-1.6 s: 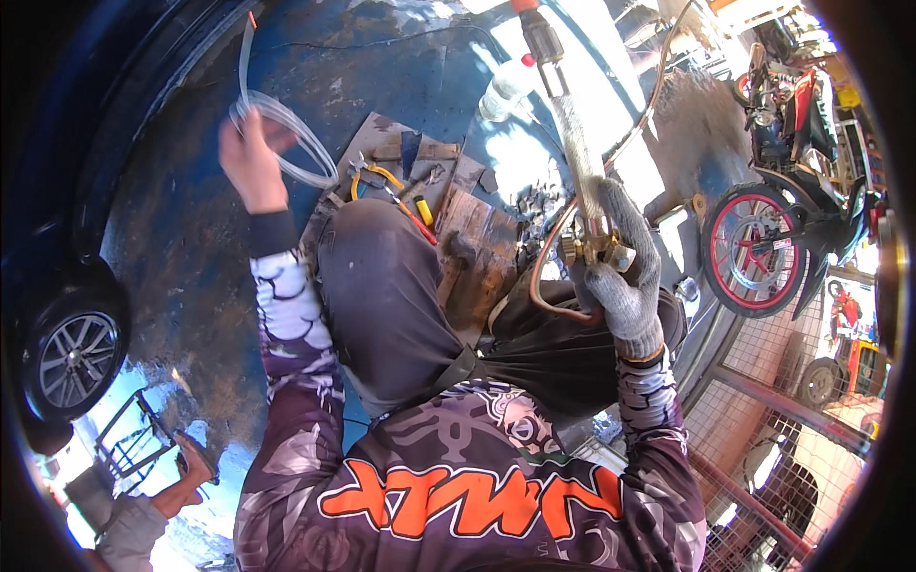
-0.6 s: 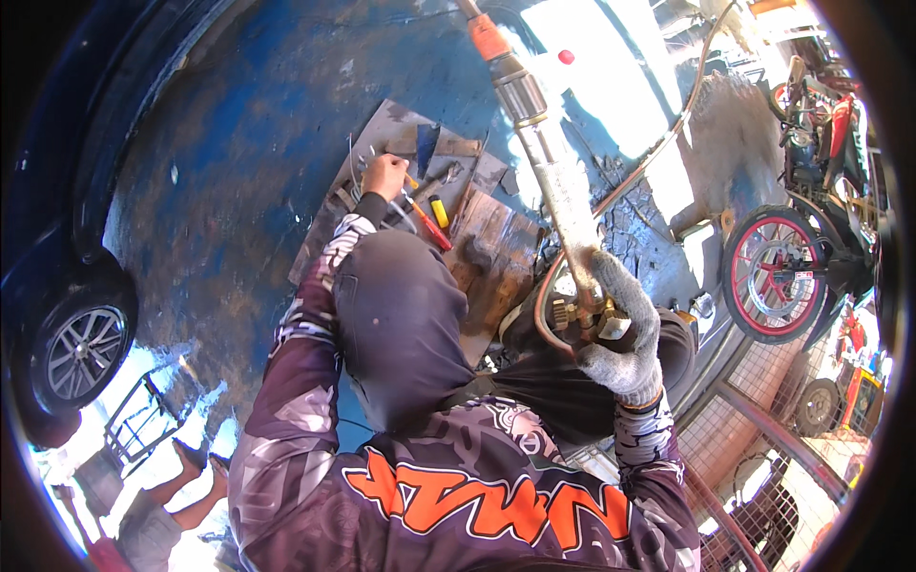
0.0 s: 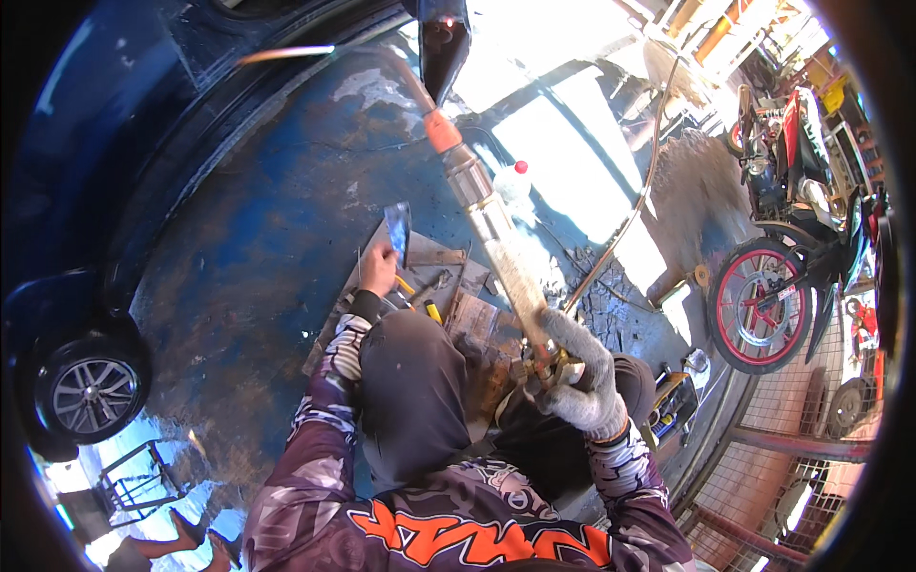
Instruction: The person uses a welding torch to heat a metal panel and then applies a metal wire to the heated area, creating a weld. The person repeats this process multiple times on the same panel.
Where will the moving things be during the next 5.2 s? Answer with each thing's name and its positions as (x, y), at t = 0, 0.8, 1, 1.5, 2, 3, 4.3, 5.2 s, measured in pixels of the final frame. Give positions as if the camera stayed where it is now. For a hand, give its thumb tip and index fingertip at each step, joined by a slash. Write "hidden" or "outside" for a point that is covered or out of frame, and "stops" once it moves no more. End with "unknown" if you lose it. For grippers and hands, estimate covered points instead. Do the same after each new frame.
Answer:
gas welding torch with hose: (499, 243) (575, 179) (575, 177) (578, 179) (670, 222) (731, 303) stops
dark blue tapered sheet metal patch: (398, 230) (411, 80) (430, 74) (433, 74) (433, 73) (442, 57) (422, 81) (434, 61)
left hand: (397, 251)/(396, 251) (398, 115)/(401, 108) (412, 111)/(413, 103) (424, 116)/(418, 114) (422, 124)/(418, 118) (432, 107)/(430, 99) (412, 110)/(407, 105) (428, 105)/(424, 101)
right hand: (546, 396)/(536, 316) (601, 353)/(592, 251) (605, 358)/(587, 255) (610, 367)/(594, 264) (645, 374)/(657, 296) (712, 360)/(704, 341) (702, 357)/(697, 330) (709, 356)/(705, 330)

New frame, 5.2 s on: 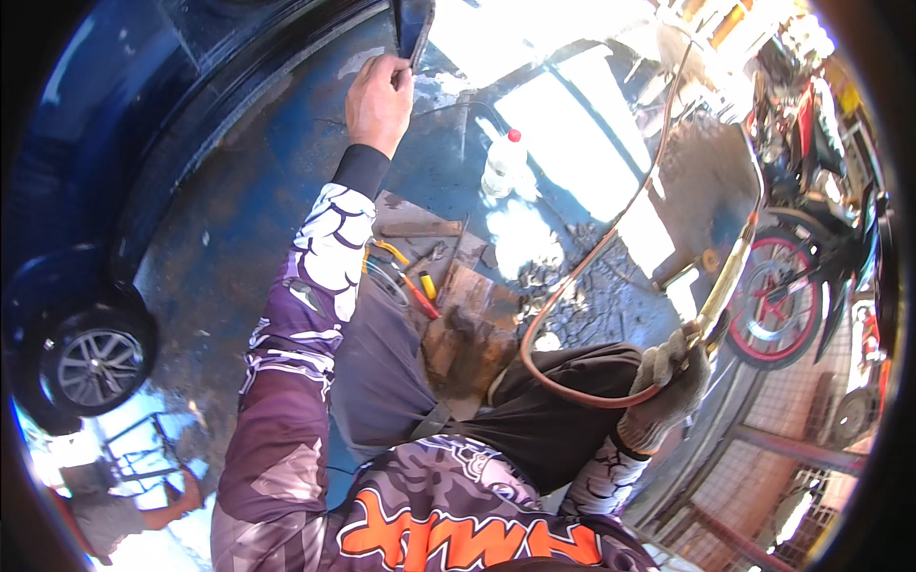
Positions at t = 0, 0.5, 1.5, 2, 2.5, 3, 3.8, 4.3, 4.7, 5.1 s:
dark blue tapered sheet metal patch: (412, 29) (424, 19) (427, 27) (423, 25) (420, 28) (420, 30) (421, 34) (423, 34) (435, 33) (439, 31)
left hand: (408, 71)/(404, 68) (415, 66)/(413, 62) (416, 75)/(415, 65) (413, 75)/(406, 64) (412, 74)/(406, 66) (420, 72)/(411, 62) (423, 71)/(413, 62) (425, 71)/(417, 63) (424, 60)/(423, 65) (426, 63)/(423, 63)

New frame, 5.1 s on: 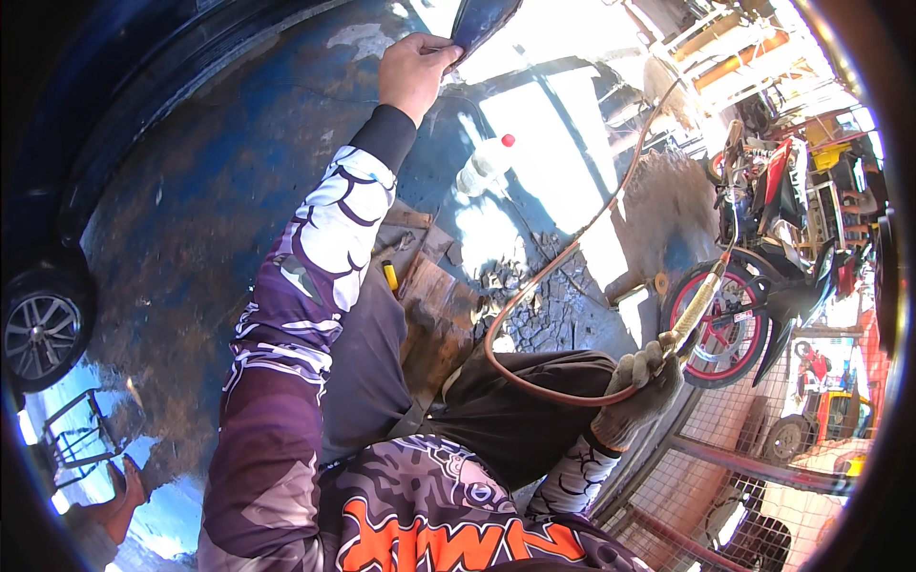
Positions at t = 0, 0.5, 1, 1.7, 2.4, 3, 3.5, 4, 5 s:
left hand: (458, 52)/(452, 50) (446, 49)/(447, 46) (440, 49)/(442, 45) (445, 55)/(452, 50) (445, 59)/(450, 53) stops

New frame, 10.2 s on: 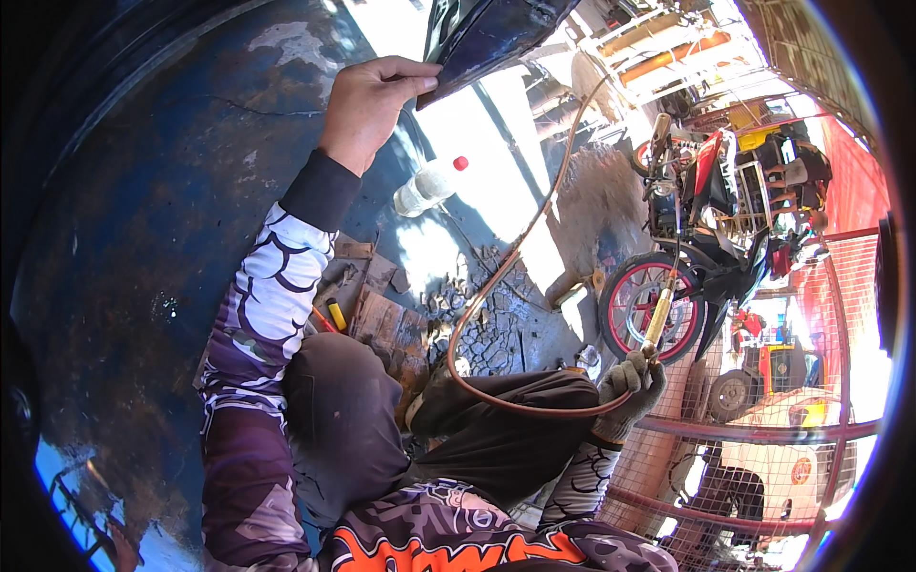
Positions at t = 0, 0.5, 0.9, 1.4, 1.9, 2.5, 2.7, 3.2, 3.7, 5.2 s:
gas welding torch with hose: (660, 315) (687, 313) (577, 272) (519, 242) (490, 223) (491, 223) (489, 223) (492, 223) (493, 224) (509, 239)
right hand: (663, 364)/(653, 345) (661, 383)/(655, 349) (543, 407)/(559, 331) (473, 369)/(503, 309) (441, 356)/(471, 298) (438, 353)/(480, 296) (437, 353)/(474, 298) (440, 352)/(476, 297) (443, 351)/(480, 295) (445, 389)/(485, 320)

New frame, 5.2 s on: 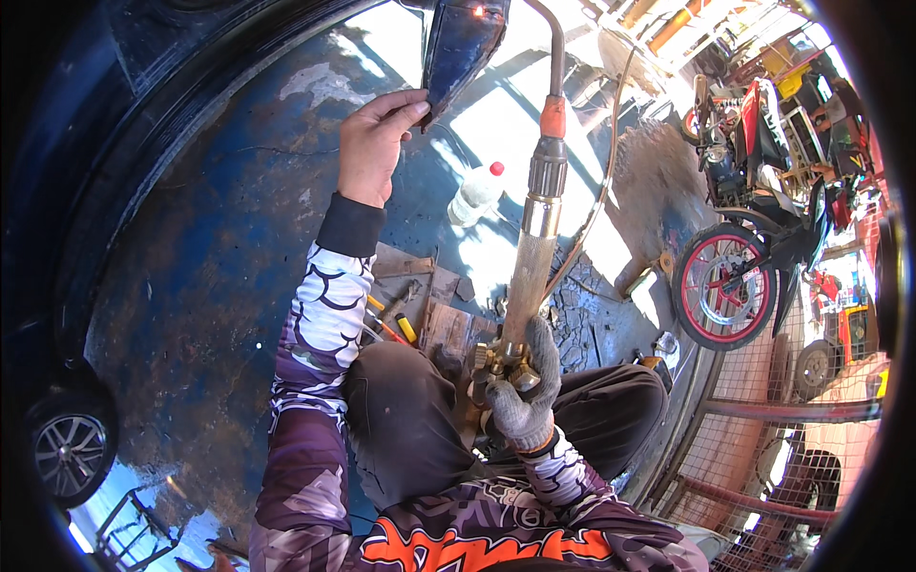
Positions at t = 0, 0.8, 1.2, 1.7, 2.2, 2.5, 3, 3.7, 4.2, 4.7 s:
gas welding torch with hose: (537, 240) (532, 240) (524, 234) (521, 232) (520, 230) (520, 229) (520, 227) (519, 229) (518, 228) (536, 235)
right hand: (487, 391)/(524, 322) (489, 369)/(521, 312) (486, 356)/(522, 301) (485, 354)/(519, 301) (486, 354)/(516, 300) (488, 353)/(517, 298) (489, 351)/(518, 297) (488, 351)/(516, 297) (489, 349)/(521, 293) (494, 373)/(522, 313)

